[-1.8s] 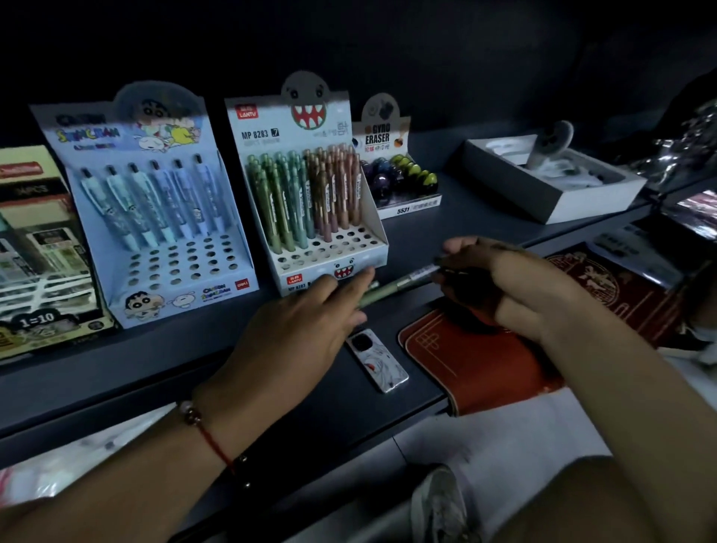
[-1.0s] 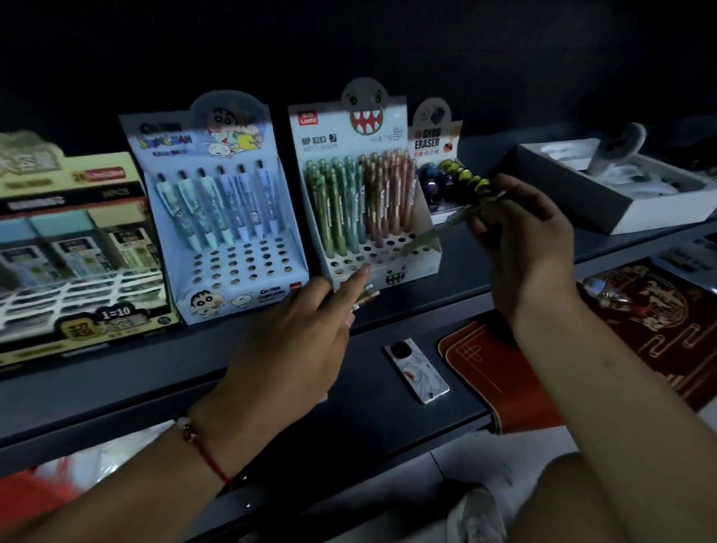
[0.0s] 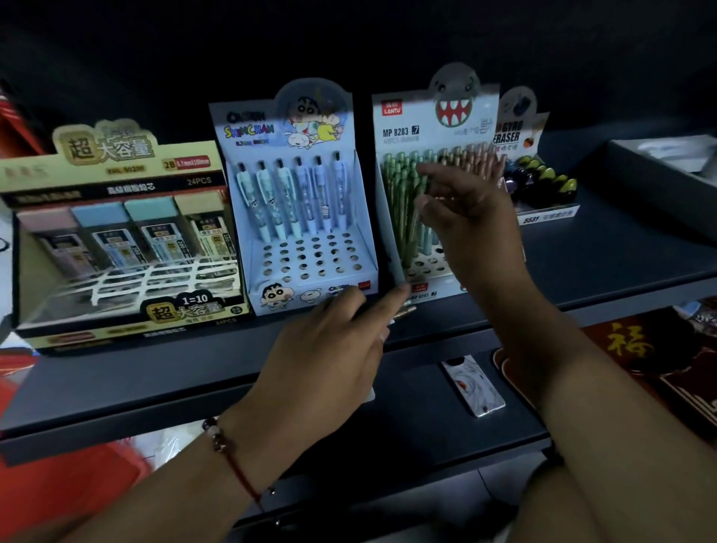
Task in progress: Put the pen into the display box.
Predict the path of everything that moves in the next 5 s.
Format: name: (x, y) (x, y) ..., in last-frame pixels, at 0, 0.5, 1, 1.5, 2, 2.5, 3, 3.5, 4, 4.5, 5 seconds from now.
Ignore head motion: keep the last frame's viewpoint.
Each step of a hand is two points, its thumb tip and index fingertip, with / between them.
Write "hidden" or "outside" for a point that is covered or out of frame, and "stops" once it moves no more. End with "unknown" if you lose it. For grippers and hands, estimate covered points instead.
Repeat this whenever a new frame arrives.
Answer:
pink pen: (398, 315) (388, 306) (388, 302) (440, 286) (529, 264) (553, 219) (493, 214) (470, 211) stops
teal pen: (397, 309) (385, 301) (380, 299) (404, 304) (432, 315) (451, 307) (440, 297) (431, 285) (423, 284) (465, 295) (581, 266)
left hand: (380, 333)/(400, 279) (371, 324)/(385, 269) (378, 321)/(386, 256) (387, 308)/(399, 255) (413, 320)/(423, 270) (430, 311)/(441, 265) (423, 306)/(434, 263) (418, 299)/(433, 259) (416, 295)/(420, 254) (441, 311)/(441, 266) (495, 373)/(478, 299)
right hand: (423, 199)/(419, 170) (408, 213)/(409, 177) (377, 311)/(364, 310) (496, 259)/(495, 256) (564, 239)/(580, 241) (580, 204)/(588, 198) (504, 197)/(500, 195) (469, 200)/(472, 196) (474, 215)/(472, 209) (483, 268)/(487, 278) (606, 237)/(623, 247)

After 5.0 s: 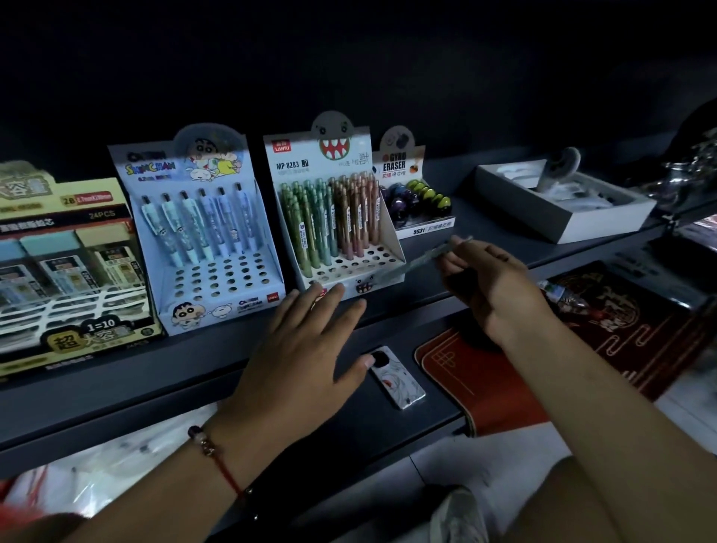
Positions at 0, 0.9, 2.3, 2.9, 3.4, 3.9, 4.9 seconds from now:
teal pen: (417, 262) (352, 240) (304, 237) hidden hidden hidden hidden
left hand: (369, 351)/(359, 296) (348, 332)/(335, 279) (373, 318)/(364, 274) outside outside outside outside
right hand: (447, 241)/(457, 247) (364, 226)/(369, 230) (389, 307)/(396, 274) outside outside outside outside

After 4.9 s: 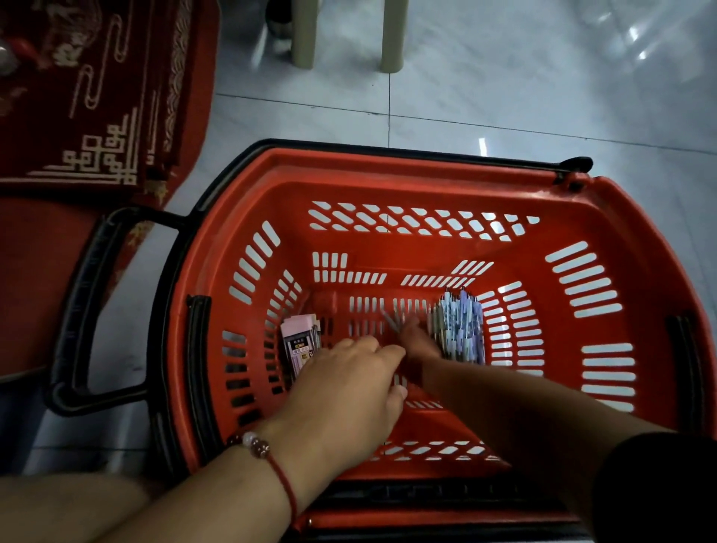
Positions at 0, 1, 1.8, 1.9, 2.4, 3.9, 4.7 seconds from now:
left hand: (415, 369)/(414, 328) outside/(244, 520) unknown
right hand: (396, 333)/(401, 332) (415, 446)/(366, 441) unknown

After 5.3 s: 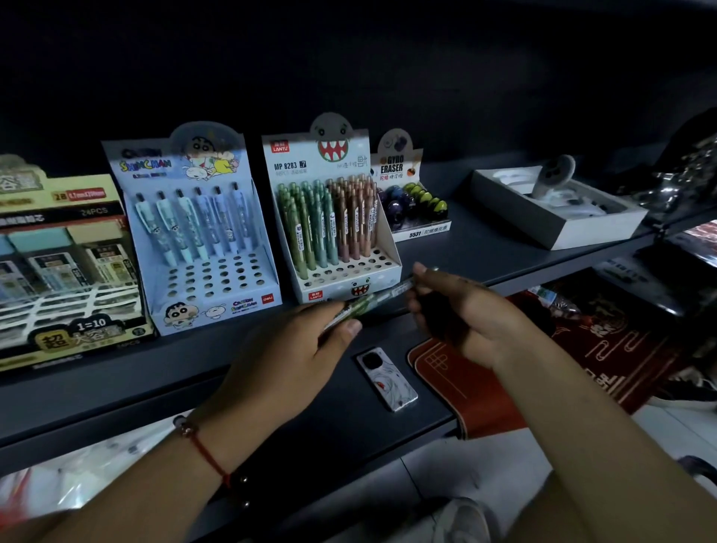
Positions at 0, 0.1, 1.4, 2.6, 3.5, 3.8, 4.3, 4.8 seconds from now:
teal pen: (381, 298) (389, 290) (354, 239) (320, 240) (320, 240) hidden hidden hidden
olive green pen: (346, 313) (346, 305) (296, 322) (280, 312) (376, 250) (339, 247) (308, 251) (305, 252)
left hand: (356, 316)/(350, 299) (342, 311)/(342, 292) (294, 328)/(303, 304) (280, 320)/(286, 289) (332, 371)/(324, 298) (324, 354)/(314, 293) (304, 339)/(299, 284) (303, 335)/(297, 281)
right hand: (408, 268)/(409, 283) (417, 259)/(421, 276) (360, 224)/(362, 237) (316, 267)/(312, 275) (396, 236)/(399, 230) (352, 227)/(352, 228) (307, 221)/(317, 222) (318, 250)/(321, 242)

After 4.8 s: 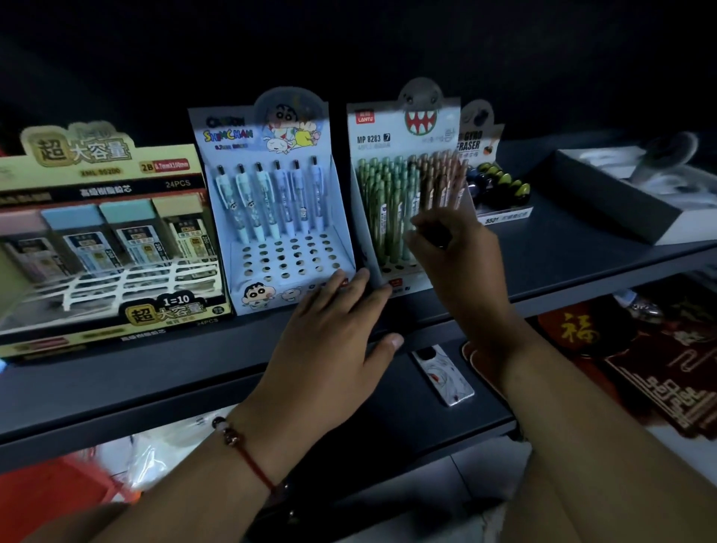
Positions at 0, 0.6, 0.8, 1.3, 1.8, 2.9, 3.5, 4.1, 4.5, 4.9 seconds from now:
left hand: (402, 327)/(394, 265) outside outside outside outside outside outside outside outside outside
right hand: (412, 230)/(414, 221) outside outside outside outside outside outside outside outside outside

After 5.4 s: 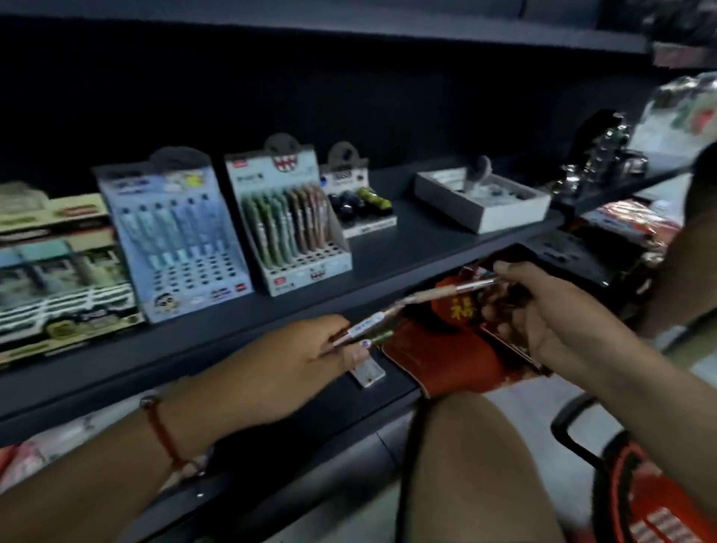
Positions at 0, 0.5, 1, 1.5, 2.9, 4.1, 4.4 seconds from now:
pale pink pen: (446, 291) (354, 215) (321, 198) (307, 210) (300, 210) hidden hidden
pink pen: (363, 327) (279, 279) (297, 266) (283, 266) (316, 239) (313, 212) (307, 220)
green pens: (375, 339) (263, 276) (299, 256) (284, 257) (268, 259) (288, 266) (286, 267)
left hand: (375, 345)/(353, 359) (268, 281)/(277, 263) (294, 270)/(295, 236) (281, 270)/(282, 239) (262, 272)/(264, 242) (275, 280)/(288, 253) (274, 280)/(286, 253)
right hand: (490, 268)/(489, 284) (366, 184)/(372, 188) (333, 189)/(336, 185) (311, 204)/(312, 202) (338, 213)/(343, 208) (308, 191)/(327, 194) (300, 209)/(313, 213)

